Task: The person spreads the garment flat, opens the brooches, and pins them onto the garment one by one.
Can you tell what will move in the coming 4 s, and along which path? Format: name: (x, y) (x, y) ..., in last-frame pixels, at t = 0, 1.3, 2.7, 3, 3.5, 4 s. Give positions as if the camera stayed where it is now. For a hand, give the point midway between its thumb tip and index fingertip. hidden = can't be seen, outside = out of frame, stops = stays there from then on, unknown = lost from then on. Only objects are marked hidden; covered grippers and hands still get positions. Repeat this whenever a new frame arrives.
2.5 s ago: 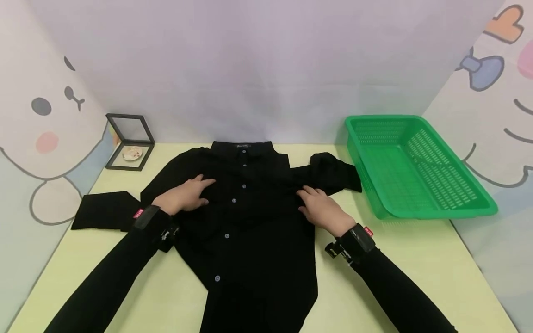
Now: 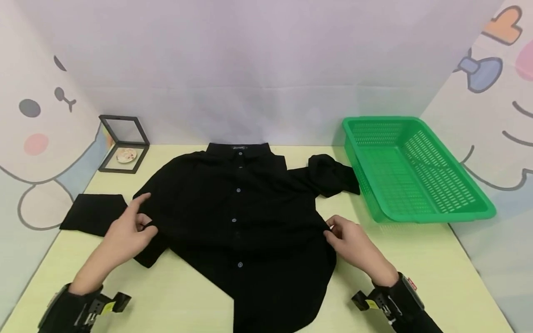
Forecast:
left hand: (156, 210) (183, 221) (185, 223) (184, 219) (167, 234) (154, 232)
right hand: (327, 231) (318, 246) (323, 248) (324, 248) (325, 246) (336, 229)

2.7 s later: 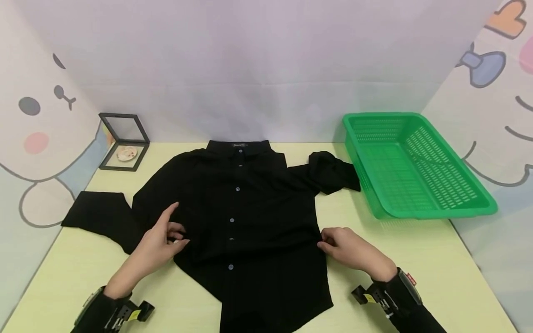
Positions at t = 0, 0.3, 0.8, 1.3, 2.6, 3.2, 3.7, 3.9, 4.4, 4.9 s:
black button-up shirt: (234, 228) (234, 227) (234, 227) (238, 222) (239, 227) (241, 222) (242, 223) (242, 223) (242, 222) (244, 219)
left hand: (185, 220) (184, 217) (168, 231) (154, 230) (198, 229) (176, 209) (220, 220) (225, 222) (211, 216) (201, 206)
right hand: (323, 245) (324, 245) (325, 243) (337, 226) (311, 224) (322, 212) (289, 208) (285, 211) (301, 216) (311, 204)

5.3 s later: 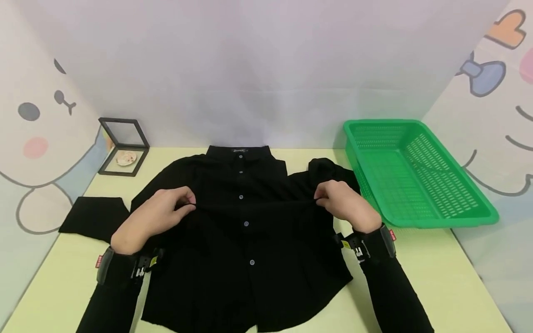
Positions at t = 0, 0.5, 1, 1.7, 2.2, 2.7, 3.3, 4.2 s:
black button-up shirt: (244, 221) (241, 215) (239, 223) (239, 226) (236, 228) stops
left hand: (199, 206) (195, 197) (202, 214) (234, 222) (231, 246) (223, 238) (223, 229) (224, 233)
right hand: (319, 201) (317, 199) (316, 221) (298, 225) (290, 232) (281, 250) (275, 261) (301, 204)

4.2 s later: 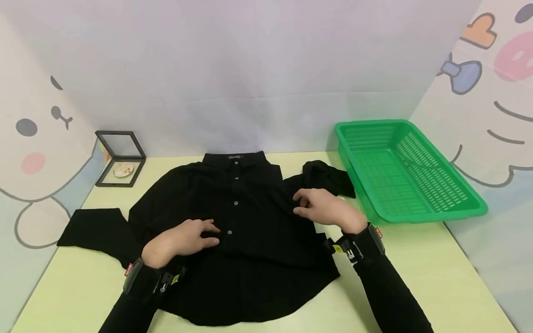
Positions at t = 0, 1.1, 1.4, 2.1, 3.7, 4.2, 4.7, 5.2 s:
black button-up shirt: (232, 232) (231, 235) (231, 235) (233, 239) (241, 248) stops
left hand: (223, 237) (156, 228) (158, 224) unknown
right hand: (297, 205) (312, 207) (312, 208) (335, 202) (307, 185) (313, 179) (295, 189) (294, 199)

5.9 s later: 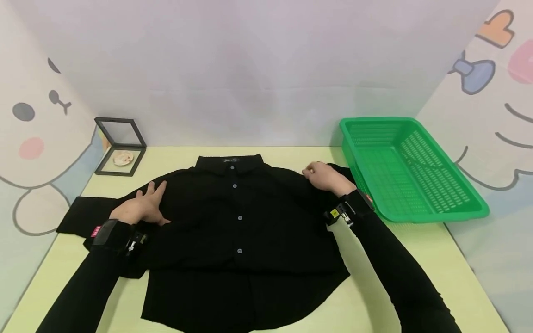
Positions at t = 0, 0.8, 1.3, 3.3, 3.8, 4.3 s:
left hand: (171, 202) (180, 201) (183, 193) unknown
right hand: (306, 173) (309, 172) (305, 186) (325, 168) (301, 164) (301, 168)

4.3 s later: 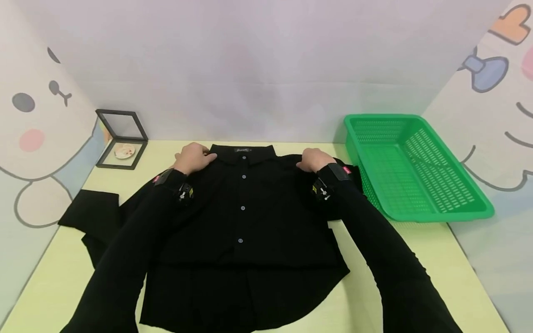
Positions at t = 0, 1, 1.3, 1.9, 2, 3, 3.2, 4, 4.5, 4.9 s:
left hand: (216, 154) (212, 144) (216, 165) (211, 180) (208, 181) (203, 181) (219, 179) (208, 179) (225, 197) (235, 188)
right hand: (304, 165) (279, 150) (284, 169) (282, 179) (284, 179) (314, 185) (319, 187) (339, 174) (277, 191) (273, 190)

